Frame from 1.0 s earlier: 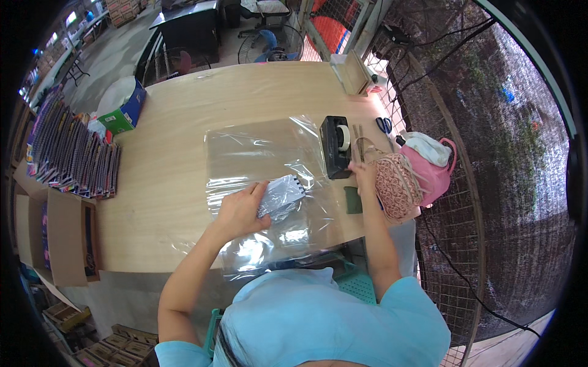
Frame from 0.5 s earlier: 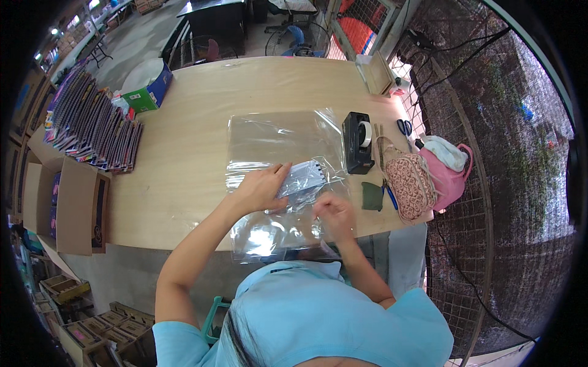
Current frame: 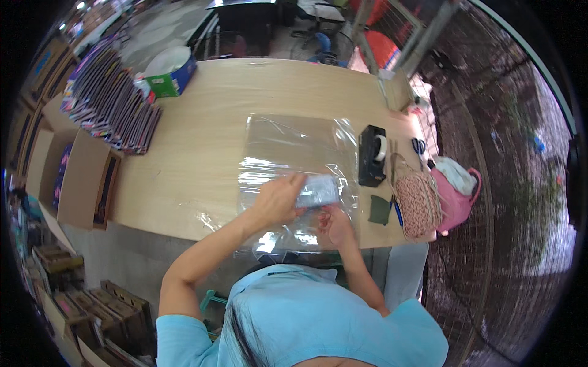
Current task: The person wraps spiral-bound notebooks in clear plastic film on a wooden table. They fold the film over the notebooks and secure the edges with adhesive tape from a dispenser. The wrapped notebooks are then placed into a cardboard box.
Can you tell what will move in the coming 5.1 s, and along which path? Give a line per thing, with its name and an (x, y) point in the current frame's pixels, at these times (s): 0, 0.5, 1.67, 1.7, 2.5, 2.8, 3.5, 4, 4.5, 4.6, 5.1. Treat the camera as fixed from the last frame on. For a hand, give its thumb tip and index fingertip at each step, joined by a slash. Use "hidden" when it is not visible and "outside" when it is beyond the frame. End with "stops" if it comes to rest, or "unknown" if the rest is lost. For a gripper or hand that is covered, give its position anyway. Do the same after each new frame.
plastic-wrapped bundle of purple notebooks: (312, 193) (253, 167) (72, 155) (72, 155) (72, 155) (72, 155) (72, 155) hidden hidden hidden hidden
bundle of spiral notebooks with blue-pink cover: (85, 75) (85, 75) (85, 75) (85, 75) (100, 60) (101, 64) (99, 65) (104, 65) (100, 62) (130, 119) (316, 190)
left hand: (304, 209)/(302, 181) (199, 246)/(164, 200) (62, 222)/(68, 219) (60, 223)/(65, 223) (71, 72)/(73, 76) (74, 64)/(74, 83) (63, 57)/(85, 59) (77, 57)/(91, 56) (61, 135)/(51, 63) (96, 140)/(64, 119) (297, 203)/(279, 163)
right hand: (330, 205)/(320, 212) (286, 175)/(271, 162) (78, 164)/(71, 160) (70, 166)/(63, 159) (111, 40)/(134, 33) (116, 40)/(128, 32) (108, 49)/(113, 53) (111, 47)/(113, 52) (149, 66)/(149, 55) (160, 126)/(165, 110) (313, 217)/(338, 188)

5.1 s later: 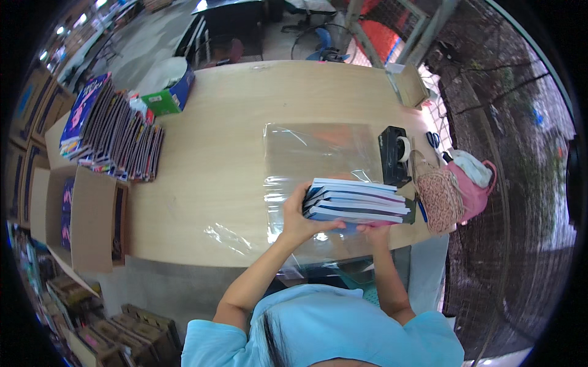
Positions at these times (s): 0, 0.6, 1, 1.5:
bundle of spiral notebooks with blue-pink cover: (355, 206) (354, 196) (349, 204) (333, 209)
left hand: (343, 225)/(318, 184) (346, 217)/(321, 174) (337, 220)/(319, 182) (309, 211)/(305, 214)
right hand: (353, 231)/(372, 197) (366, 219)/(371, 181) (364, 212)/(364, 194) (332, 179)/(345, 185)

